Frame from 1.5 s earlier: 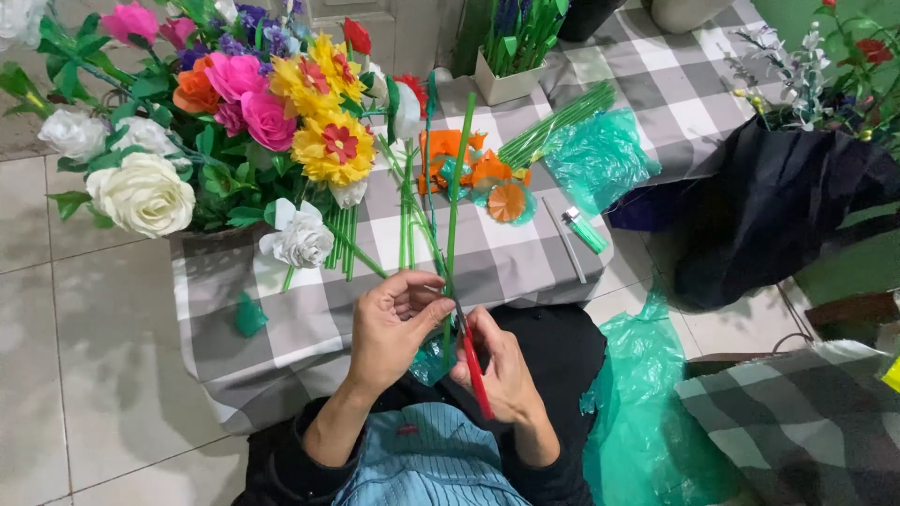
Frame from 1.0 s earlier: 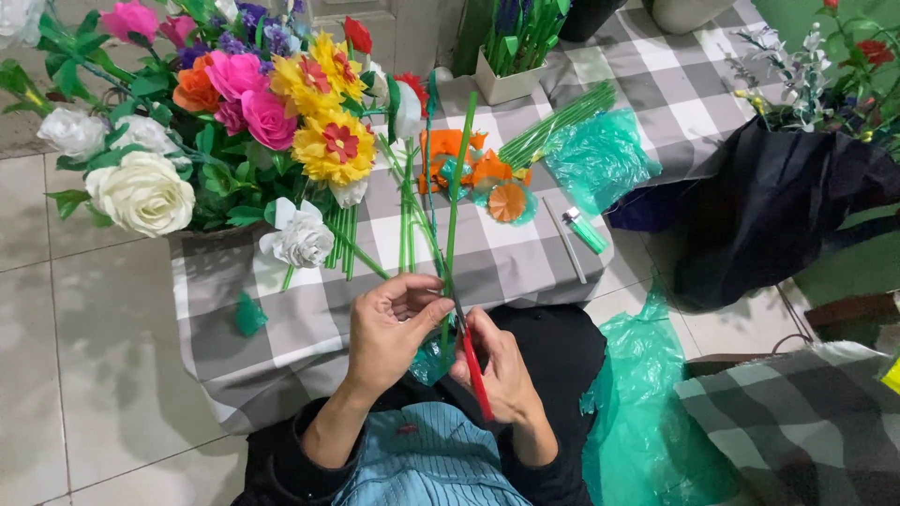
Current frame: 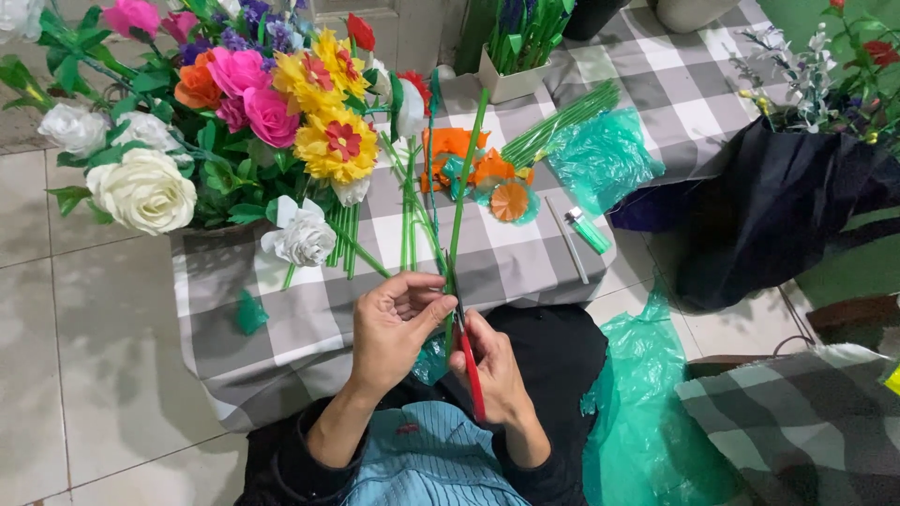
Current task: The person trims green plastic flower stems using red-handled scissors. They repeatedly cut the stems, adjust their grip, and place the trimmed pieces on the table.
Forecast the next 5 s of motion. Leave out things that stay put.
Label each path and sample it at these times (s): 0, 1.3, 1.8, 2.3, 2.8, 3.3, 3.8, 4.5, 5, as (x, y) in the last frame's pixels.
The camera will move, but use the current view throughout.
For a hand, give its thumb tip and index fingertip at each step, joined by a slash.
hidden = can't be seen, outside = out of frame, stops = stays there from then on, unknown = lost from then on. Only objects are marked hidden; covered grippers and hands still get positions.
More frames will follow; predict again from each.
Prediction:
red-handled scissors: (463, 340) (491, 267) (470, 242) (477, 235) stops
green plastic stem tube: (456, 229) (422, 228) (431, 229) (437, 246) (435, 260) (511, 287) (510, 297) (478, 286) (465, 284)
left hand: (455, 302)/(447, 284) (434, 290)/(419, 262) (437, 296)/(424, 270) (442, 306)/(435, 282) (447, 303)/(441, 286) (498, 284)/(508, 281) (508, 293)/(510, 288) (482, 290)/(482, 285) (468, 289)/(464, 283)
right hand: (456, 355)/(460, 354) (482, 288)/(505, 266) (468, 250)/(475, 232) (435, 288)/(441, 270) (455, 274)/(451, 268) (521, 290)/(519, 288) (519, 298)/(513, 304) (483, 284)/(478, 292) (461, 281)/(461, 293)

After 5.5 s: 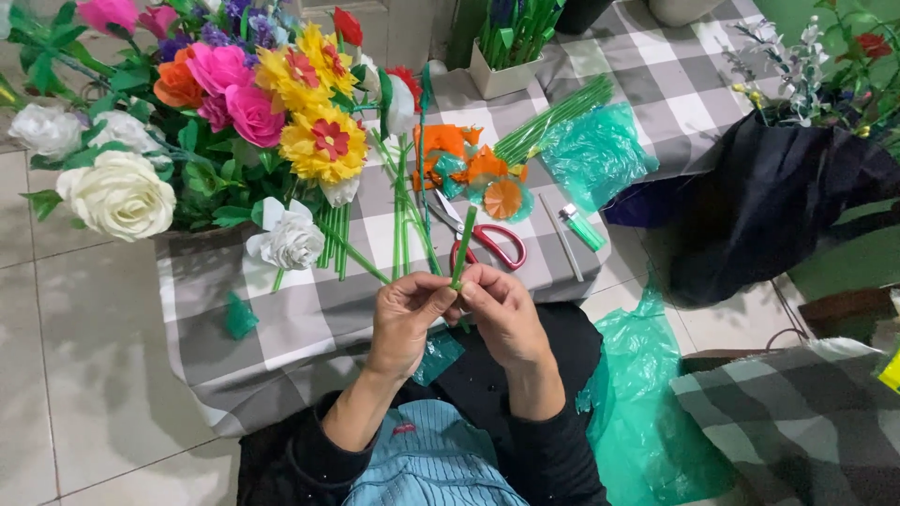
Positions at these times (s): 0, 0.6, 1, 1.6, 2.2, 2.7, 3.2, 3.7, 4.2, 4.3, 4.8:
green plastic stem tube: (454, 285) (448, 281) (450, 283) (453, 287) (456, 296) (461, 302) (467, 307) (471, 317) (464, 325) (463, 325) (464, 310)
left hand: (458, 291)/(454, 283) (449, 285)/(445, 278) (452, 289)/(448, 281) (456, 296)/(446, 272) (457, 303)/(465, 295) (452, 293)/(459, 290) (454, 298)/(467, 300) (452, 309)/(474, 311) (459, 318)/(471, 323) (459, 320)/(470, 323) (448, 299)/(455, 300)
right hand: (452, 285)/(452, 296) (442, 280)/(439, 284) (472, 288)/(466, 278) (459, 286)/(458, 282) (463, 288)/(457, 288) (465, 296)/(458, 296) (463, 298)/(458, 303) (465, 295)/(458, 312) (461, 307)/(460, 315) (463, 307)/(461, 313) (467, 295)/(460, 292)

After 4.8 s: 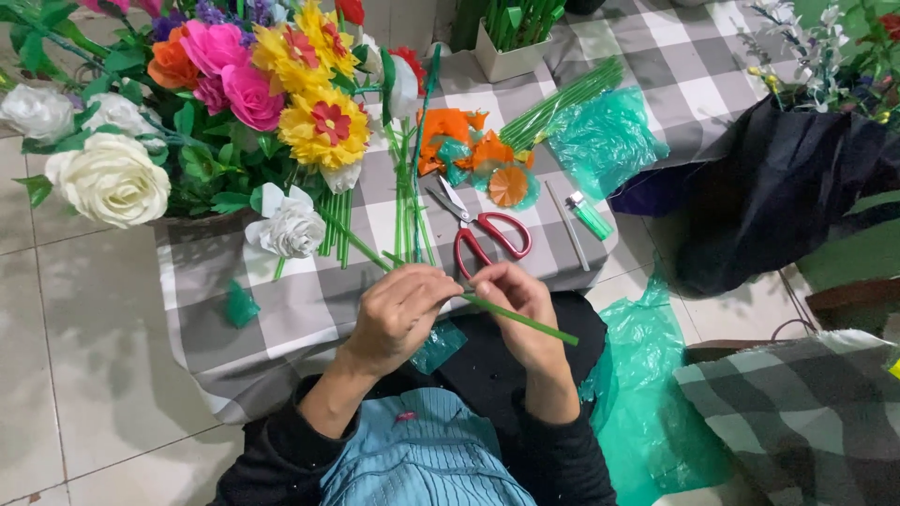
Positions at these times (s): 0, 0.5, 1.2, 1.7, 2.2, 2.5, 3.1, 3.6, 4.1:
green plastic stem tube: (471, 298) (468, 290) (456, 291) (413, 284) (407, 297) (426, 314) (431, 276) (424, 233) (427, 227)
left hand: (454, 287)/(462, 288) (458, 290)/(461, 279) (455, 319)/(455, 298) (415, 311)/(414, 293) (411, 333)/(402, 310) (429, 351)/(417, 326) (427, 318)/(423, 294) (424, 249)/(417, 238) (431, 241)/(423, 233)
right hand: (473, 283)/(466, 280) (468, 290)/(467, 281) (460, 262)/(461, 269) (493, 314)/(484, 305) (489, 341)/(484, 325) (460, 311)/(453, 293) (432, 277)/(423, 280) (433, 234)/(426, 230) (435, 223)/(429, 221)

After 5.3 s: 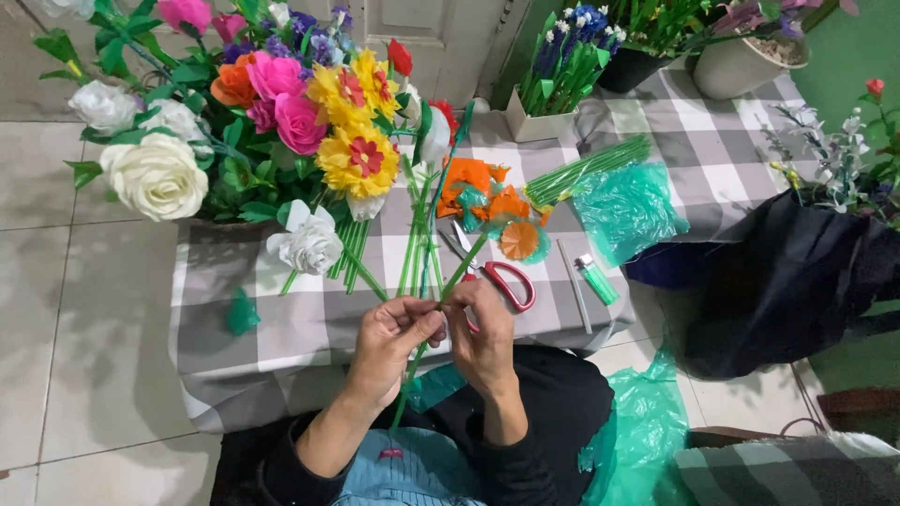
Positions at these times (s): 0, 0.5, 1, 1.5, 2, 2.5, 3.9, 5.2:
red-handled scissors: (481, 270) (481, 270) (481, 270) (481, 270) (481, 270) (481, 270) (481, 270) (496, 296)
green plastic stem tube: (440, 302) (441, 311) (438, 305) (450, 305) (451, 308) (455, 309) (465, 276) (455, 264)
left hand: (443, 314)/(441, 307) (443, 316)/(441, 312) (447, 310)/(444, 302) (452, 320)/(444, 310) (455, 325)/(446, 320) (452, 317)/(453, 311) (453, 345)/(446, 301) (451, 326)/(440, 289)
right hand: (451, 301)/(443, 305) (445, 313)/(444, 315) (452, 324)/(444, 313) (454, 300)/(452, 300) (459, 300)/(454, 306) (469, 313)/(460, 303) (471, 308)/(472, 285) (446, 315)/(468, 291)

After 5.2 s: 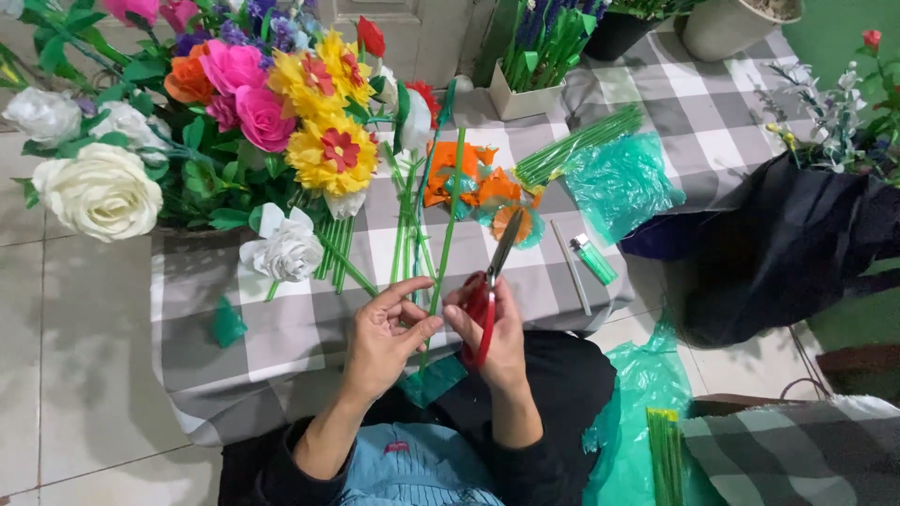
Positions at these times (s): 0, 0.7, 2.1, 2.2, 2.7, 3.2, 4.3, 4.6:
red-handled scissors: (489, 285) (477, 276) (451, 356) (450, 354) (446, 357) stops
green plastic stem tube: (444, 256) (439, 251) (430, 240) (427, 235) (421, 237) stops
left hand: (445, 320)/(431, 282) (442, 340)/(434, 282) (436, 331)/(428, 275) (436, 330)/(428, 272) (433, 331)/(423, 275) stops
right hand: (440, 310)/(460, 282) (438, 305)/(451, 279) (443, 377)/(462, 379) (443, 373)/(461, 377) (439, 383)/(456, 380) stops

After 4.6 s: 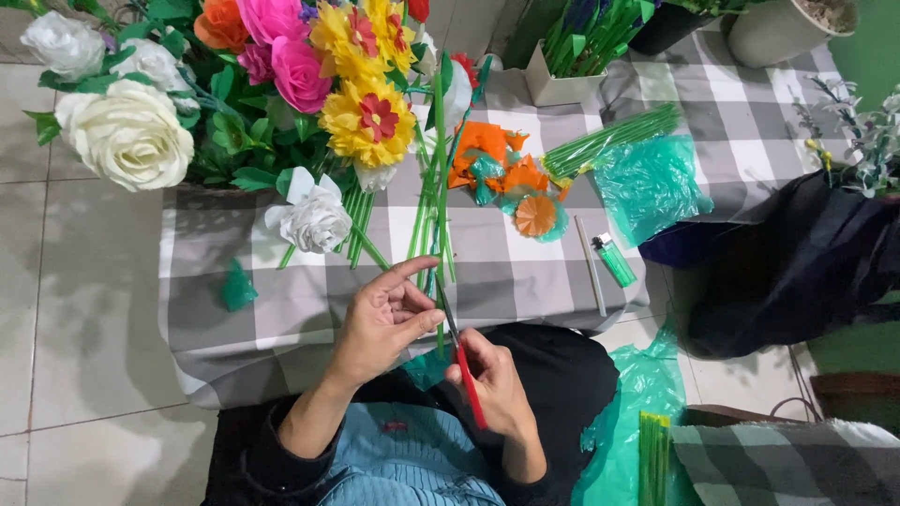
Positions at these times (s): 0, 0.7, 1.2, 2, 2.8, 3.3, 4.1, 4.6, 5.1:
red-handled scissors: (458, 347) (496, 252) (490, 238) stops
green plastic stem tube: (442, 221) (441, 228) (456, 230) (443, 244) (458, 249) (465, 256) (494, 303) (512, 338) (504, 319)
left hand: (445, 318)/(438, 260) (446, 324)/(437, 261) (454, 329)/(450, 274) (450, 334)/(449, 274) (475, 289)/(475, 273) (485, 290)/(484, 275) (508, 301)/(503, 281) (505, 348)/(520, 327) (509, 325)/(505, 314)
right hand: (451, 369)/(471, 372) (482, 273)/(513, 252) (447, 307)/(456, 283) (462, 303)/(462, 294) (482, 310)/(481, 303) (491, 305)/(490, 309) (505, 321)/(498, 333) (527, 338)/(521, 353) (507, 319)/(498, 324)

